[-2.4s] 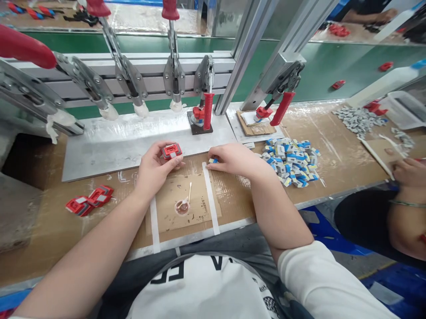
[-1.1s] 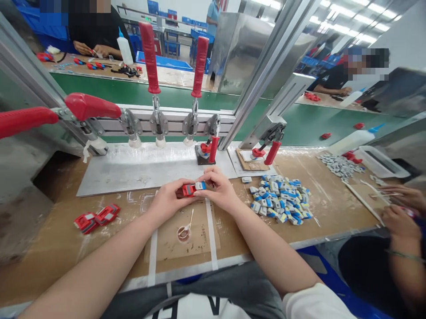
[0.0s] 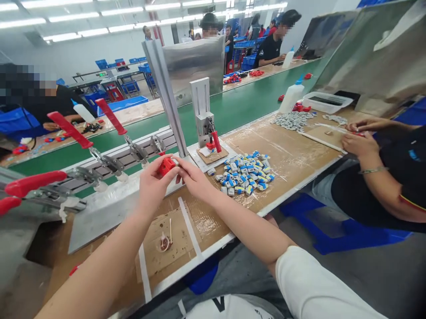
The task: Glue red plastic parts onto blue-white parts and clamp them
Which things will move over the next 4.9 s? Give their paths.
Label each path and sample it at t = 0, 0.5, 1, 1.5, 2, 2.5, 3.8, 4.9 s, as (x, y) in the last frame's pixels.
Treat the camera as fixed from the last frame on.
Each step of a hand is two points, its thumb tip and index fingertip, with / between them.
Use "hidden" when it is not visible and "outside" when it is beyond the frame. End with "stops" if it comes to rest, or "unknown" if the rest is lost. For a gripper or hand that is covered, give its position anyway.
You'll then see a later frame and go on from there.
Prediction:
red plastic part: (166, 166) (193, 160) (197, 155) (197, 146) (205, 145) (209, 143) (210, 145) (210, 148)
red and blue-white assembly: (211, 146) (211, 146) (213, 145) (222, 135) (238, 117) (238, 133) hidden hidden
red-handled toggle clamp: (216, 141) (226, 113) (217, 141) (217, 141) (222, 102) (227, 115) (221, 144) (215, 144)
left hand: (178, 168)/(173, 159) (200, 147)/(199, 152) (201, 145)/(199, 149) (208, 146)/(202, 145) (210, 146)/(205, 144) (215, 145)/(210, 145) (215, 147)/(210, 144) (113, 244)/(106, 236)
right hand: (180, 168)/(170, 159) (228, 116)/(227, 120) (214, 145)/(215, 133) (211, 145)/(214, 142) (227, 108)/(225, 113) (229, 128)/(221, 119) (226, 163)/(224, 160) unknown

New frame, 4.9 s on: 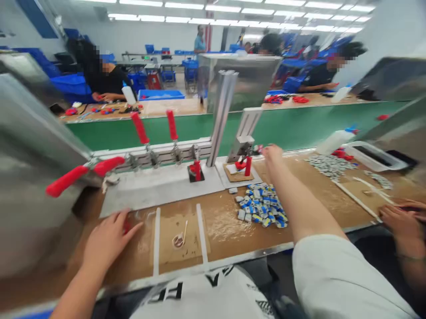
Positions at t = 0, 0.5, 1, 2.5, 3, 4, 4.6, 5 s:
red plastic part: (126, 224) (126, 230) (148, 223) (182, 204) (185, 206) (187, 205) (179, 197) (184, 196)
red plastic part: hidden (108, 252) (140, 243) (171, 209) (174, 210) (177, 210) (174, 208) (172, 206)
blue-white plastic part: (233, 191) (233, 191) (233, 191) (233, 191) (233, 191) (233, 191) (233, 191) (221, 188)
thin glue stick: (177, 239) (177, 239) (181, 232) (187, 229) (189, 201) (189, 203) (180, 239) (180, 238)
left hand: (139, 222)/(133, 212) (129, 236)/(122, 229) (151, 225)/(148, 221) (183, 208)/(185, 200) (184, 211)/(187, 203) (184, 211)/(188, 201) (178, 200)/(178, 191) (183, 201)/(184, 190)

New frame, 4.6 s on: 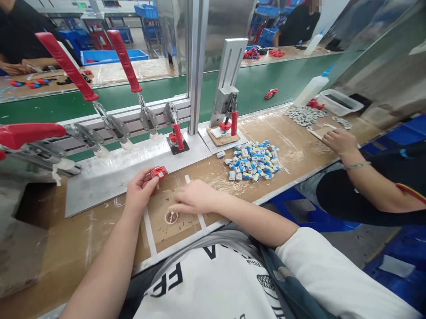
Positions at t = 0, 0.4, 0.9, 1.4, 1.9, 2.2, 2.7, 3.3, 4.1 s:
red plastic part: (159, 173) (165, 168) (165, 167) (162, 168) (167, 166) (169, 168) (177, 163) (164, 163) (148, 156)
red plastic part: (159, 183) (158, 180) (156, 177) (158, 180) hidden hidden hidden (159, 171) hidden
blue-white plastic part: (220, 154) (206, 154) (182, 153) (172, 162) (173, 164) (174, 166) (181, 161) (168, 160) (152, 151)
red-handled toggle clamp: (178, 136) (178, 136) (178, 136) (178, 136) (178, 136) (178, 136) (178, 136) (178, 136) (184, 111)
left hand: (159, 176)/(158, 167) (166, 175)/(165, 164) (167, 173)/(164, 160) (163, 173)/(161, 161) (165, 172)/(166, 160) (174, 172)/(168, 160) (182, 169)/(178, 154) (174, 165)/(167, 153) (158, 157)/(153, 148)
right hand: (173, 203)/(184, 200) (223, 157)/(221, 153) (181, 155)/(178, 149) (173, 165)/(176, 155) (172, 166)/(171, 160) (174, 167)/(170, 160) (178, 162)/(173, 159) (184, 129)/(188, 135) (178, 121)/(187, 107)

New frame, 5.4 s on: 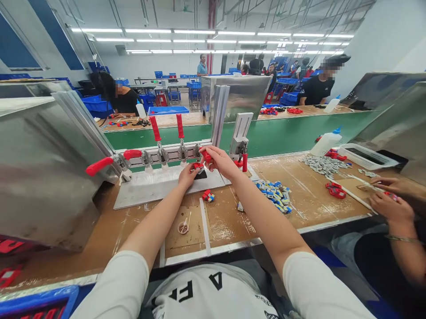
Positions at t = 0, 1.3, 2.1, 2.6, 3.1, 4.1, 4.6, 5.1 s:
red plastic part: hidden hidden hidden (176, 182) (179, 191) (187, 196) (181, 191) (183, 197)
thin glue stick: (184, 226) (184, 226) (184, 226) (184, 226) (184, 226) (191, 211) (185, 223) (186, 221)
red-handled toggle clamp: (207, 157) (204, 163) (202, 163) (201, 166) stops
left hand: (199, 169)/(198, 164) (198, 168)/(197, 164) (198, 170)/(197, 165) (183, 184)/(182, 177) (181, 187)/(182, 190) (193, 202)/(191, 193) (182, 188)/(187, 190) (191, 199)/(189, 193)
right hand: (205, 149)/(200, 152) (202, 163)/(201, 161) (202, 172)/(198, 173) (198, 174)/(197, 172) (183, 223)/(194, 223) (190, 203)/(204, 208) (184, 220)/(198, 219) (186, 217)/(200, 217)

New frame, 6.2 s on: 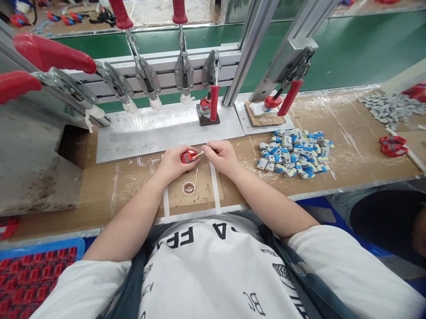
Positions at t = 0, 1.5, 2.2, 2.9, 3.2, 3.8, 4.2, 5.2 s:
red plastic part: (189, 157) (181, 148) (179, 147) (173, 148) (171, 153) (162, 187) (186, 169) (265, 107)
blue-white plastic part: hidden hidden (250, 133) (187, 141) (184, 146) (181, 171) (194, 155) hidden
thin glue stick: (198, 154) (191, 185) (188, 188) stops
red-handled toggle clamp: (290, 97) (290, 97) (290, 97) (290, 97) (290, 97) (290, 97) (290, 97) (303, 94)
left hand: (199, 161)/(196, 155) (194, 152)/(190, 146) (193, 150)/(189, 141) (181, 151)/(180, 135) (188, 159)/(189, 148) (168, 177)/(184, 181) (189, 151)/(186, 172) (267, 119)/(260, 108)
right hand: (201, 147)/(215, 157) (189, 187)/(202, 183) (249, 134)/(247, 125) (185, 146)/(177, 133) (183, 157)/(174, 137) (179, 187)/(158, 168) (181, 183)/(179, 145) (323, 75)/(303, 100)

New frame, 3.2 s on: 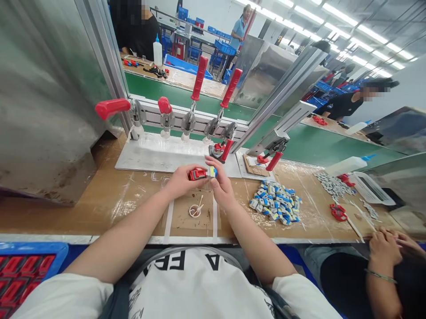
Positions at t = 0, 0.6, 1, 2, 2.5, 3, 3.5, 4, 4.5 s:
red plastic part: (262, 160) (262, 160) (262, 160) (262, 160) (267, 158) (305, 150) (332, 145) (301, 180) hidden
red plastic part: (198, 175) (200, 196) (212, 189) (263, 161) (258, 157) (265, 154) (263, 155) stops
blue-white plastic part: (212, 172) (208, 189) (214, 181) hidden hidden hidden hidden hidden hidden
red-handled toggle clamp: (274, 161) (274, 161) (274, 161) (284, 160) (307, 113) (307, 113) (315, 132) (296, 160) (283, 166)
left hand: (207, 182)/(206, 174) (202, 191)/(200, 200) (215, 176)/(202, 193) (262, 170)/(258, 161) (259, 162)/(252, 156) (262, 159)/(259, 153) (261, 159)/(259, 154) (263, 161)/(260, 154) (264, 162)/(260, 155)
right hand: (211, 179)/(204, 164) (208, 201)/(191, 183) (200, 200)/(204, 170) (297, 154)/(285, 164) (264, 158)/(271, 151) (309, 143)/(301, 145) (363, 113)/(316, 127) (303, 165)/(293, 163) (283, 169)/(273, 168)

